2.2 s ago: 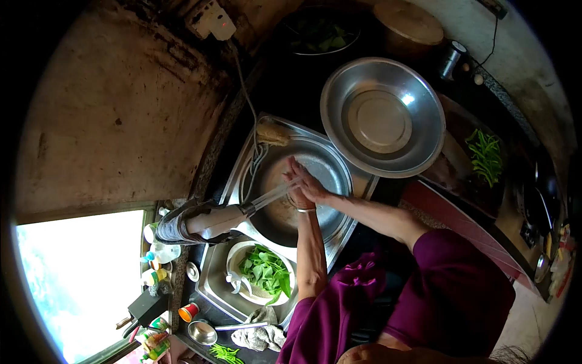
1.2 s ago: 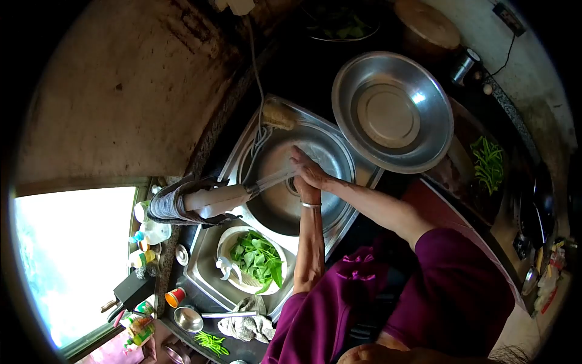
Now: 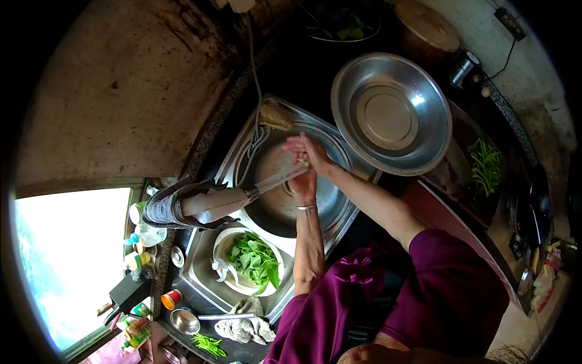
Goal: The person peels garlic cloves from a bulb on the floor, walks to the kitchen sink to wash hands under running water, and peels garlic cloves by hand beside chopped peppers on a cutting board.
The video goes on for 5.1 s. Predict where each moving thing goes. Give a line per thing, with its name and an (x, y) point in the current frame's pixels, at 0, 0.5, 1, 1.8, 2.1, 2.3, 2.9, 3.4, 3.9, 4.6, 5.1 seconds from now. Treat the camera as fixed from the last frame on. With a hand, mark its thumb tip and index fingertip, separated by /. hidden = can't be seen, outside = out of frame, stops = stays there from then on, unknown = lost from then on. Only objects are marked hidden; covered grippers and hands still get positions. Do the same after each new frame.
left hand: (291, 165)/(296, 151) (296, 158)/(300, 154) (293, 160)/(302, 151) (292, 158)/(305, 153) (297, 159)/(307, 152) (296, 157)/(307, 151) (299, 156)/(307, 148) (297, 158)/(303, 158) (296, 161)/(302, 157) (288, 160)/(295, 156) (293, 162)/(297, 158)
right hand: (303, 131)/(289, 140) (304, 140)/(292, 145) (310, 155)/(305, 152) (304, 166)/(301, 160) (299, 159)/(302, 157) (297, 155)/(302, 156) (298, 162)/(300, 159) (302, 150)/(300, 154) (301, 160)/(304, 161) (300, 174)/(293, 158) (297, 181)/(294, 179)

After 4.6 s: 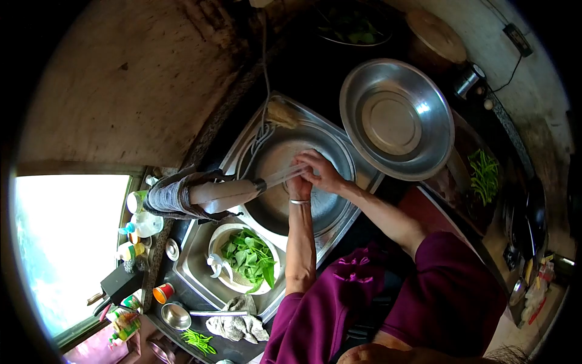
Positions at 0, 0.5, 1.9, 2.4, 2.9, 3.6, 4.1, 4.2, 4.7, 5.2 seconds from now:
steel cleaver with dark handle: hidden hidden hidden hidden hidden (462, 176) (462, 176) (462, 176) (472, 179) (484, 202)
faucet lever handle: hidden (207, 219) (191, 214) (199, 216) (208, 210) stops
pale garlic clove with skin: hidden hidden hidden hidden (287, 164) hidden hidden hidden (441, 195) hidden
left hand: (292, 158)/(300, 155) (297, 160)/(302, 157) (296, 156)/(301, 154) (293, 160)/(297, 159) (277, 159)/(282, 149) (297, 176)/(305, 172) (310, 191)/(313, 194) (313, 195)/(316, 196) (440, 192)/(440, 190) (459, 177)/(458, 174)
right hand: (305, 173)/(298, 156) (302, 179)/(298, 177) (192, 221)/(182, 221) (194, 224)/(194, 223) (199, 227)/(200, 222) (286, 231)/(275, 225) (465, 209)/(469, 201) (466, 207)/(470, 199) (477, 205)/(480, 194) (480, 232)/(483, 219)

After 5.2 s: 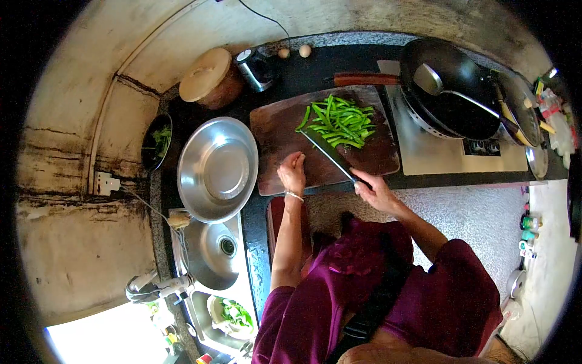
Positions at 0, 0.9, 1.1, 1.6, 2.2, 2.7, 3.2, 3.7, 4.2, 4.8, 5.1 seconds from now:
steel cleaver with dark handle: (331, 156) (315, 168) (313, 166) (315, 164) (322, 171) (323, 175) (327, 178) (328, 174) (320, 164) (316, 174) (320, 179)
small garlic clove: hidden hidden hidden hidden (292, 158) (292, 158) (272, 158) stops
left hand: (300, 156)/(298, 154) (273, 183)/(280, 182) (274, 183)/(281, 183) (273, 186)/(281, 184) (278, 187)/(281, 183) (282, 182)/(281, 181) (287, 177)/(288, 173) (313, 168)/(306, 156) (288, 154)/(288, 147) (288, 177)/(286, 172) (285, 182)/(283, 176)
right hand: (357, 185)/(352, 169) (338, 199)/(324, 180) (332, 200)/(324, 181) (331, 198)/(328, 179) (339, 199)/(335, 182) (332, 196)/(329, 179) (336, 198)/(333, 182) (341, 211)/(342, 193) (339, 207)/(336, 190) (333, 210)/(331, 190) (335, 209)/(331, 190)

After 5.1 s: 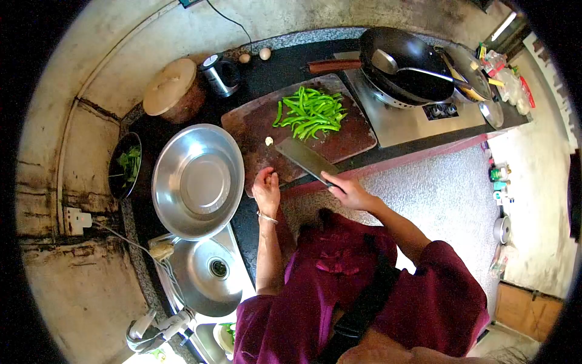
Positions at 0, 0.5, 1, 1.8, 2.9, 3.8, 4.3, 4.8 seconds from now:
steel cleaver with dark handle: (311, 163) (320, 157) (327, 165) (313, 165) (313, 163) (332, 162) (329, 145) (318, 162)
small garlic clove: (292, 150) (291, 149) (277, 142) stops
plump garlic clove: hidden hidden (294, 152) hidden hidden (280, 138) stops
pale garlic clove with skin: hidden hidden hidden hidden (275, 175) (289, 172) (302, 150) hidden
left hand: (275, 174)/(271, 170) (296, 160)/(294, 153) (296, 156)/(296, 147) (274, 171)/(272, 162) (278, 175)/(275, 169) (291, 174)/(285, 167) (302, 156)/(297, 149) (281, 178)/(276, 172)
right hand: (331, 189)/(324, 170) (341, 181)/(331, 168) (341, 189)/(334, 174) (335, 198)/(325, 180) (334, 194)/(325, 174) (358, 191)/(349, 174) (349, 185)/(346, 165) (338, 192)/(330, 172)

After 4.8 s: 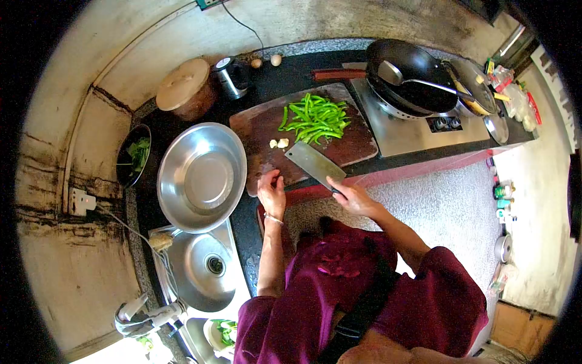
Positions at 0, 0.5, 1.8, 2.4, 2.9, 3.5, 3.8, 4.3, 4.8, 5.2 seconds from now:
steel cleaver with dark handle: (318, 167) (317, 169) (360, 130) (355, 123) stops
pale garlic clove with skin: hidden hidden (304, 153) (301, 149) (294, 148) (287, 142) stops
left hand: (281, 179)/(277, 173) (283, 179)/(279, 173) (301, 158)/(298, 148) (292, 156)/(290, 147) (290, 152)/(286, 144) (284, 143)/(285, 139) (282, 142)/(285, 138) (289, 144)/(288, 138) stops
right hand: (335, 196)/(329, 176) (335, 196)/(325, 177) (358, 152)/(364, 139) (312, 160)/(314, 148) (299, 150)/(302, 146) (291, 139)/(291, 140) (291, 137)/(292, 136) (292, 140)/(290, 132) (293, 135)/(291, 134) (293, 140)/(292, 136)

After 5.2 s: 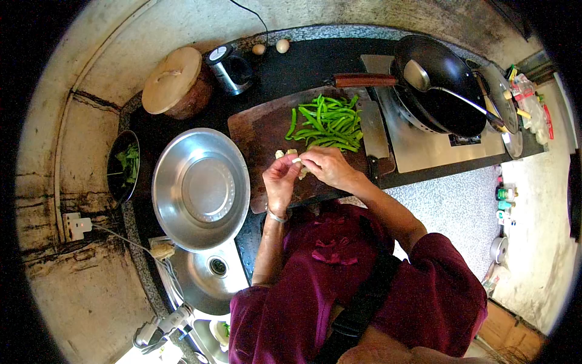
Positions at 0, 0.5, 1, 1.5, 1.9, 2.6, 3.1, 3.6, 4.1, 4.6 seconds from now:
pale garlic clove with skin: (296, 160) (301, 165) (302, 167) (305, 171) (303, 168) (304, 164) (305, 161) (305, 153) stops
right hand: (305, 163)/(304, 159) (305, 160)/(307, 161) (309, 167)/(310, 164) (310, 172)/(314, 170) (311, 170)/(310, 170) (309, 163)/(313, 160) (311, 160)/(314, 159) (307, 157)/(308, 156) stops

